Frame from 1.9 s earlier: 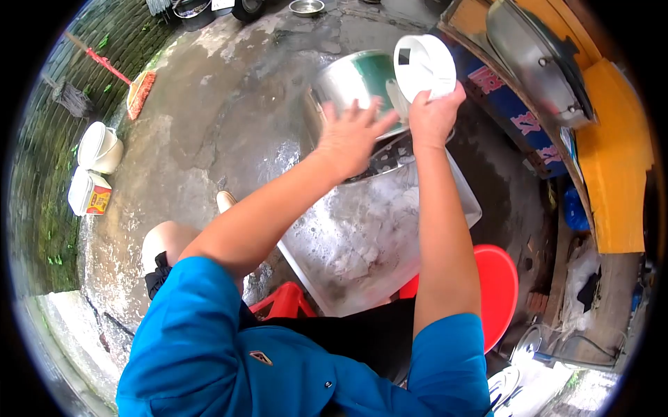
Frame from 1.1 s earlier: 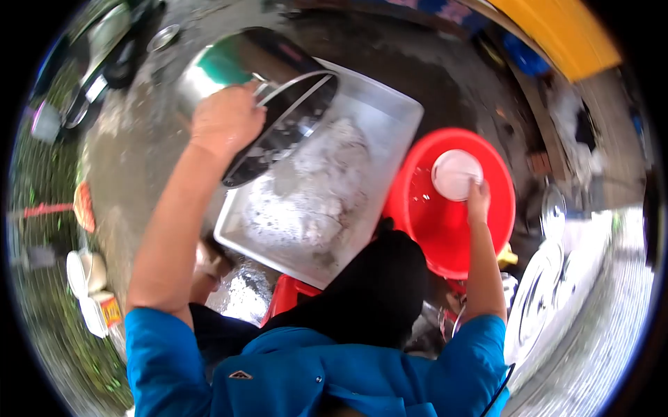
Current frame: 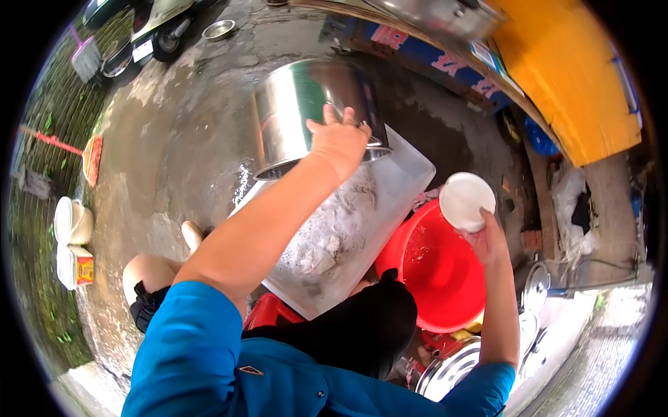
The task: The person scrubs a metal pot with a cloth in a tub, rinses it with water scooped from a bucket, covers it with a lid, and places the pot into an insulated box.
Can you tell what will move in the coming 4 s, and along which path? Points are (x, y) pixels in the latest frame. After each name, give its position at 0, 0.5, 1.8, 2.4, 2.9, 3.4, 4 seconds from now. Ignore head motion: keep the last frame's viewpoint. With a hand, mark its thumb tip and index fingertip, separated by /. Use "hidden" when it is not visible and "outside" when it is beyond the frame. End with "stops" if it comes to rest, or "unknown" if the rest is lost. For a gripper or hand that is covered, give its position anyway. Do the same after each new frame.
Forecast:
large stainless steel pot with divider: (316, 117) (293, 113) (305, 105) (297, 105) (314, 110) (310, 109) (299, 103)
white plastic scoop bowl: (467, 201) (390, 78) (456, 230) (395, 96) (431, 276) (422, 248) (341, 123)
left hand: (349, 143)/(360, 126) (339, 136)/(347, 121) (319, 100)/(320, 88) (331, 97)/(322, 82) (320, 97)/(309, 84) (310, 99)/(296, 81) (321, 116)/(309, 102)
right hand: (483, 208)/(473, 204) (389, 96)/(426, 72) (472, 241)/(466, 229) (402, 108)/(436, 82) (431, 270)/(440, 268) (434, 256)/(423, 246) (359, 124)/(339, 121)

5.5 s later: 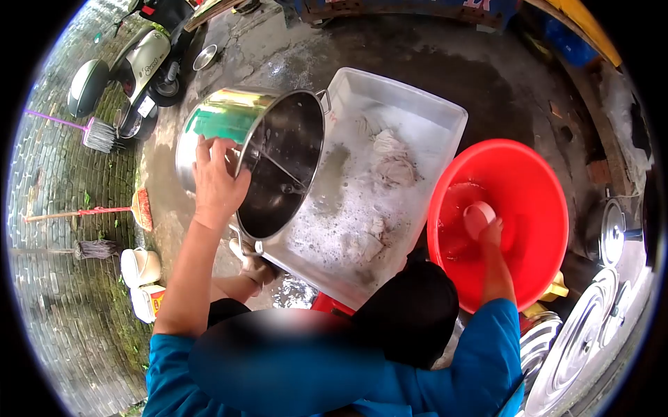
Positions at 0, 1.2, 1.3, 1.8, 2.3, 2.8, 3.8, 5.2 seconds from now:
large stainless steel pot with divider: (254, 156) (230, 172) (231, 171) (267, 157) (278, 152) (270, 156) (221, 167) (229, 164)
white plastic scoop bowl: (479, 219) (336, 139) (397, 139) (481, 212) (460, 250) (482, 213) (305, 138) (481, 195)
left hand: (235, 170)/(232, 131) (266, 136)/(272, 110) (264, 132)/(273, 106) (297, 125)/(302, 101) (262, 122)/(267, 99) (266, 122)/(269, 101) (242, 126)/(249, 102) (233, 115)/(233, 94)
right hand: (485, 222)/(495, 215) (331, 128)/(362, 111) (405, 124)/(434, 104) (490, 219)/(501, 210) (456, 239)/(455, 236) (477, 224)/(491, 215) (310, 119)/(324, 120) (503, 207)/(499, 179)

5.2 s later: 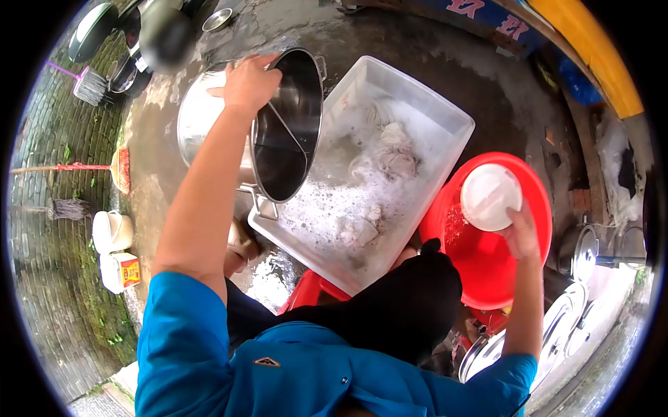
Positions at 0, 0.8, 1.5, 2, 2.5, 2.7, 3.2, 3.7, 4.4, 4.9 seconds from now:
large stainless steel pot with divider: (253, 123) (247, 125) (280, 128) (254, 128) (252, 129) (252, 127) (257, 123) (243, 117) (251, 109) (257, 103)
white plastic scoop bowl: (491, 197) (487, 160) (443, 219) (450, 172) (389, 116) (488, 140) (451, 225) hidden hidden hidden
left hand: (272, 73)/(273, 53) (280, 77)/(285, 55) (284, 123)/(298, 93) (264, 116)/(274, 87) (262, 126)/(273, 95) (256, 128)/(270, 97) (272, 140)/(289, 110) (257, 132)/(273, 99) unknown
right hand: (510, 209)/(507, 186) (513, 174)/(509, 155) (442, 226)/(451, 217) (466, 173)/(474, 157) (409, 128)/(434, 92) (506, 164)/(524, 143) (468, 180)/(474, 166) (328, 143)/(334, 144) (321, 142)/(323, 140) (315, 144)/(323, 137)

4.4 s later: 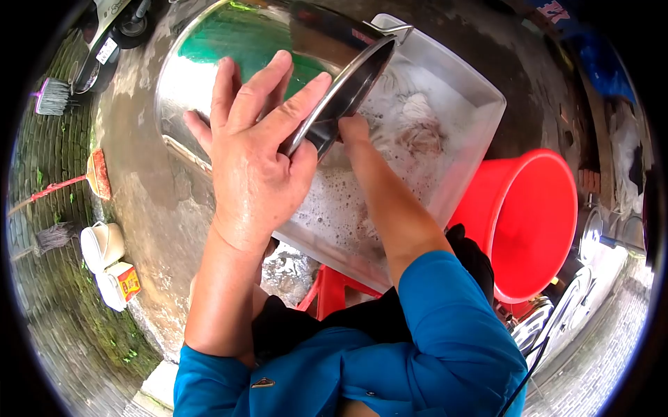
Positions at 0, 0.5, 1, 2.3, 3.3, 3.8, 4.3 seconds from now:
large stainless steel pot with divider: (265, 99) (276, 89) (282, 81) (380, 98) (342, 88) (290, 90) (292, 85)
white plastic scoop bowl: hidden hidden hidden (466, 184) (493, 201) (571, 141) (552, 193)
right hand: (336, 118)/(337, 115) (332, 124)/(341, 114) (347, 137)/(351, 131) (479, 190)/(477, 193) (506, 215)/(505, 196) (587, 131)/(570, 88) (563, 200)/(576, 191)

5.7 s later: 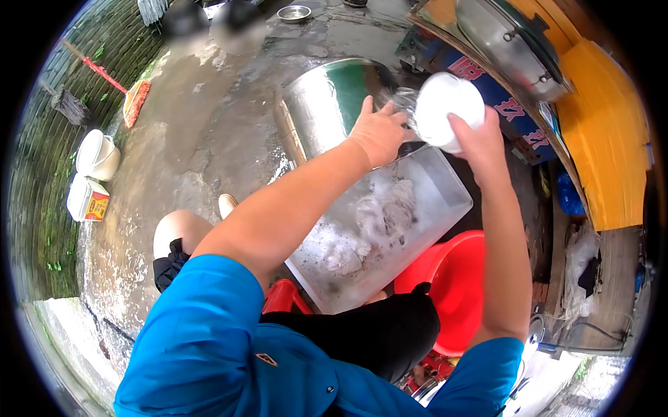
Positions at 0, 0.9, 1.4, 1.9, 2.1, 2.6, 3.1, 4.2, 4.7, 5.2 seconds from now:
large stainless steel pot with divider: (342, 117) (361, 130) (358, 125) (353, 124) (352, 125) (360, 131) (344, 127) (333, 161) (345, 221) (379, 183)
white plastic scoop bowl: (449, 112) (425, 277) (486, 259) (448, 167) (491, 255) (425, 275) (481, 265) hidden hidden hidden
left hand: (394, 140)/(410, 134) (373, 104)/(392, 95) (394, 115)/(407, 106) (392, 122)/(408, 111) (382, 113)/(398, 101) (367, 103)/(383, 89) (371, 105)/(381, 92) (302, 82)/(323, 59) (280, 217)/(280, 197) (328, 182)/(327, 185)
right hand: (452, 115)/(473, 109) (423, 282)/(433, 284) (501, 270)/(493, 258) (442, 175)/(466, 173) (499, 269)/(504, 258) (418, 282)/(429, 282) (493, 273)/(490, 262) (388, 228)/(394, 224) (416, 193)/(421, 171) (383, 244)/(375, 189)

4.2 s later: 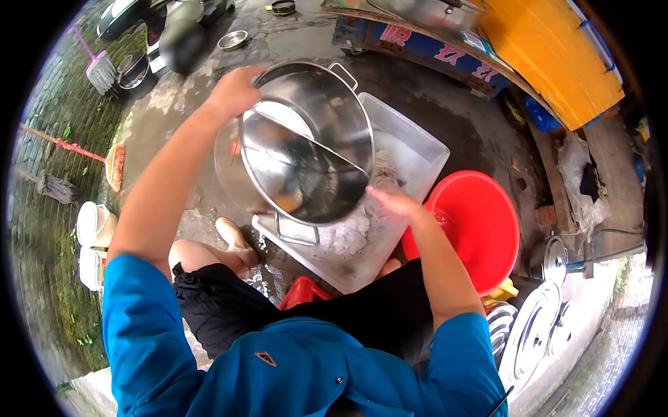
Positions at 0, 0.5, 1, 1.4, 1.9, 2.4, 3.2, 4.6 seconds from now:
large stainless steel pot with divider: (297, 146) (329, 197) (344, 152) (352, 133) (331, 141) (307, 59) (153, 112) (167, 109)
left hand: (251, 92)/(262, 69) (275, 216)/(270, 201) (307, 173)/(307, 176) (299, 156)/(318, 157) (324, 152)/(365, 153) (272, 87)/(310, 76) (163, 115)/(179, 89) (162, 138)/(180, 118)
right hand: (368, 189)/(375, 187) (375, 147)/(374, 129) (353, 190)/(327, 145) (364, 197)/(328, 169) (367, 233)/(360, 238) (384, 125)/(322, 75) (155, 164)/(105, 160) (153, 138)/(100, 123)

